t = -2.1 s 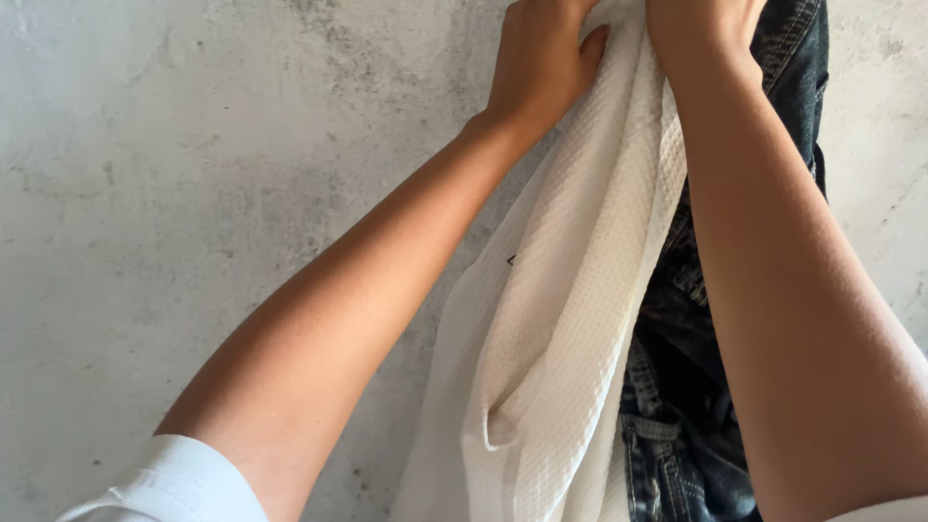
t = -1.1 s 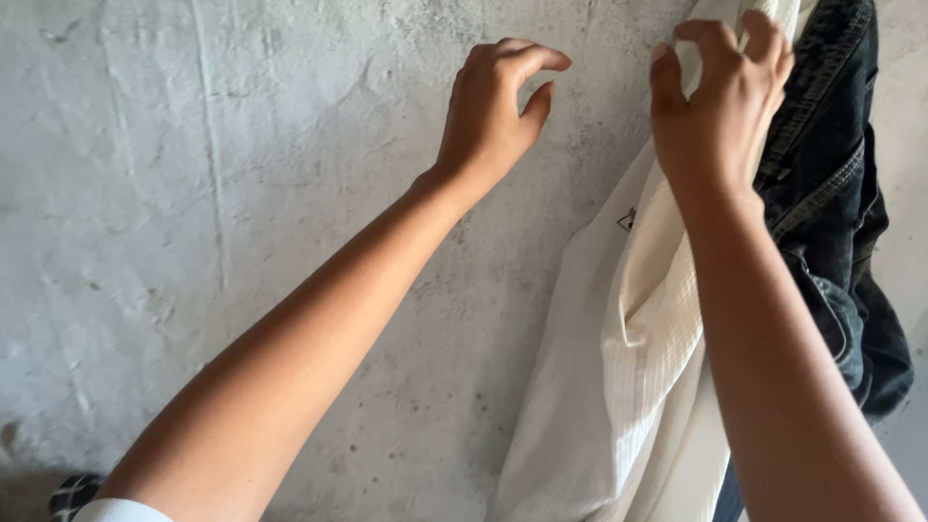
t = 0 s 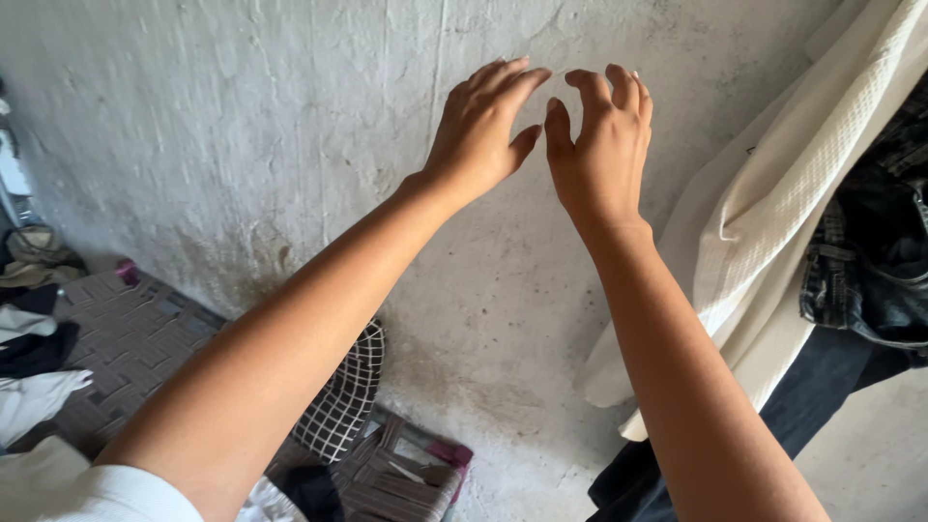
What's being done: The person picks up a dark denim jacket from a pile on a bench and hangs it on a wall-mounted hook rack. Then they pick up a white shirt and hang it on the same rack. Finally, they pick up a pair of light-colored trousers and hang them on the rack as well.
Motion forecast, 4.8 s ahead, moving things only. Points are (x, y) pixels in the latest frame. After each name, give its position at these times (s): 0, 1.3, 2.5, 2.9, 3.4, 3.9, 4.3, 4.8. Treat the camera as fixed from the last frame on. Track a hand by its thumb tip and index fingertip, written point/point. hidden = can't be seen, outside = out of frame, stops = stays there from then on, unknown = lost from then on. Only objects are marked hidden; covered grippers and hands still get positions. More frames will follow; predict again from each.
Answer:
left hand: (532, 131)/(541, 69) (372, 175)/(367, 67) (205, 211)/(155, 99) (134, 230)/(79, 110) (132, 251)/(93, 158) (77, 258)/(32, 170) (45, 309)/(7, 227) outside
right hand: (557, 106)/(576, 76) (364, 149)/(385, 98) (157, 188)/(167, 123) (61, 198)/(84, 128) (72, 237)/(86, 181) (11, 246)/(23, 192) outside outside

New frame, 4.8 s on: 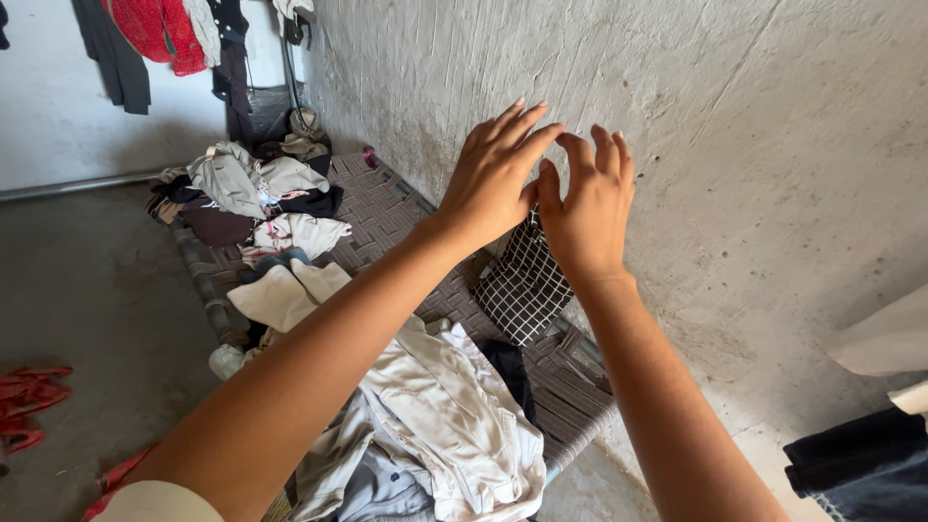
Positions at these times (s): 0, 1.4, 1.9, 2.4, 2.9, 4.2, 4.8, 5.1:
left hand: (532, 175)/(557, 125) (513, 299)/(528, 254) (516, 352)/(531, 313) (517, 365)/(530, 326) (515, 385)/(527, 345) (506, 457)/(511, 419) (505, 480)/(510, 446) (498, 492)/(507, 457)
right hand: (549, 165)/(566, 134) (525, 288)/(540, 261) (528, 342)/(541, 316) (529, 355)/(542, 331) (524, 375)/(535, 350) (517, 445)/(516, 421) (521, 475)/(516, 448) (520, 491)/(518, 461)

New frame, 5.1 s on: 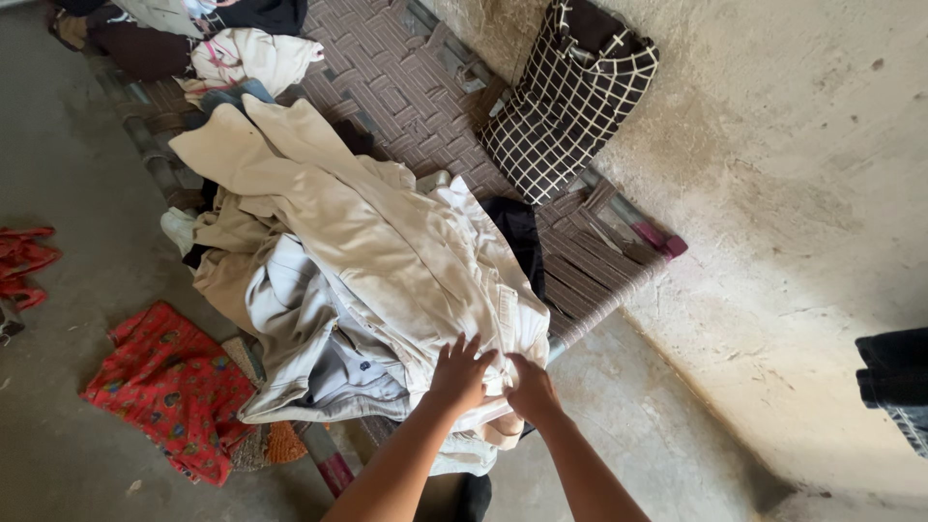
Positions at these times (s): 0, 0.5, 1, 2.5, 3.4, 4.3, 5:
cream H&M trousers: (384, 244) (385, 243) (387, 243) (369, 207) (366, 179) (563, 282) (745, 420)
left hand: (481, 387)/(495, 348) (478, 398)/(489, 366) (476, 402)/(489, 352) (465, 236)/(465, 208) outside unknown
right hand: (507, 388)/(508, 354) (502, 398)/(497, 381) (503, 381)/(511, 368) (475, 230)/(475, 199) outside unknown

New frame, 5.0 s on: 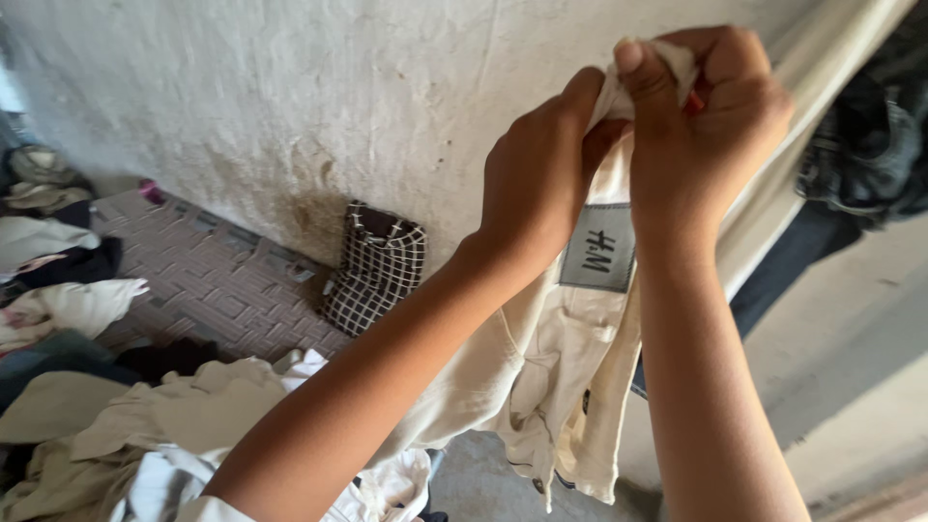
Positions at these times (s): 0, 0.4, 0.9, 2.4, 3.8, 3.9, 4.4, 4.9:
cream H&M trousers: (467, 384) (537, 423) (662, 466) (830, 410) (732, 251) (721, 241) (691, 210) (683, 204)
left hand: (626, 116)/(594, 115) (776, 113)/(737, 97) outside outside (845, 120)/(824, 120) (834, 114)/(814, 114) (795, 91)/(776, 94) (787, 89)/(769, 92)
right hand: (623, 44)/(658, 68) (801, 7)/(862, 112) outside outside (856, 74)/(869, 88) (844, 67)/(858, 79) (800, 48)/(812, 61) (788, 49)/(800, 58)

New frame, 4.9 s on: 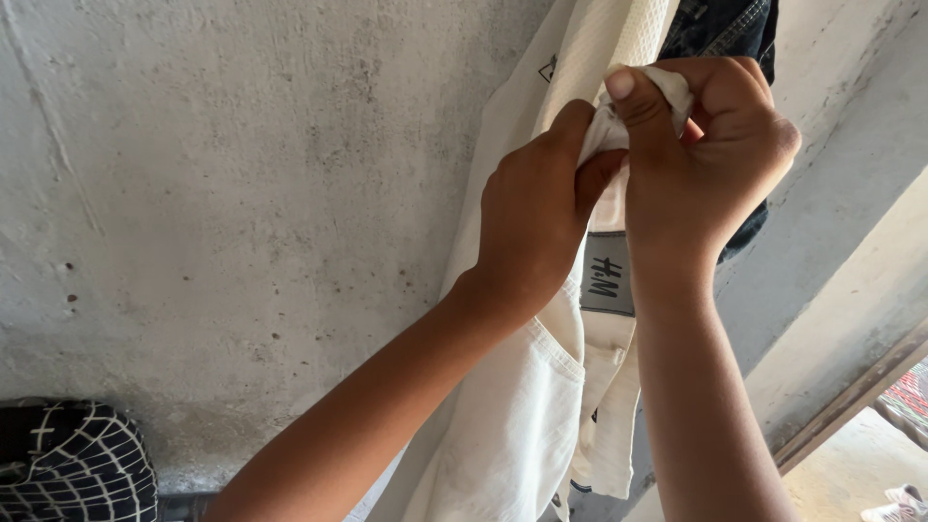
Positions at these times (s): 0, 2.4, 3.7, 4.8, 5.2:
cream H&M trousers: (515, 435) (491, 216) (548, 101) hidden hidden
left hand: (623, 144)/(590, 150) outside outside unknown
right hand: (617, 67)/(641, 83) outside outside unknown

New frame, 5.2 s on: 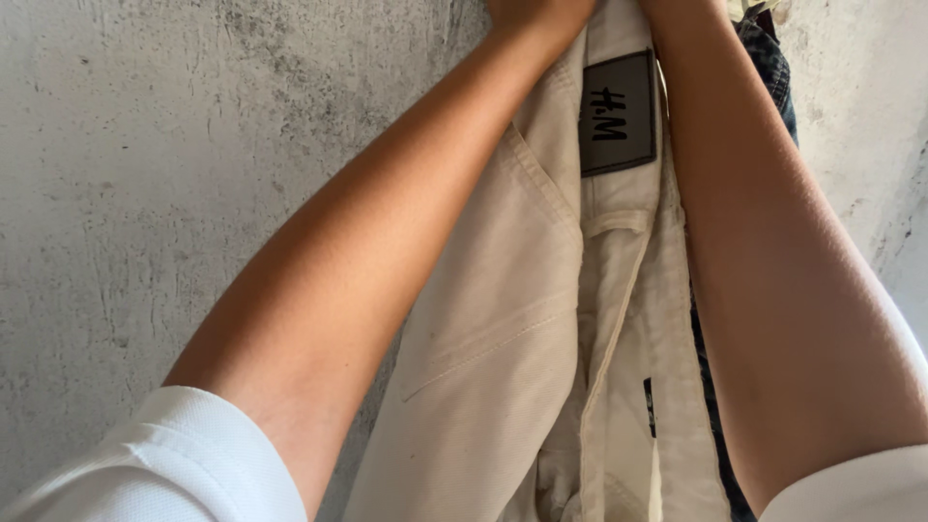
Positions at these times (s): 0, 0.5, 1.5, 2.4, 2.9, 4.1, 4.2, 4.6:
cream H&M trousers: hidden (512, 374) (518, 410) (506, 464) stops

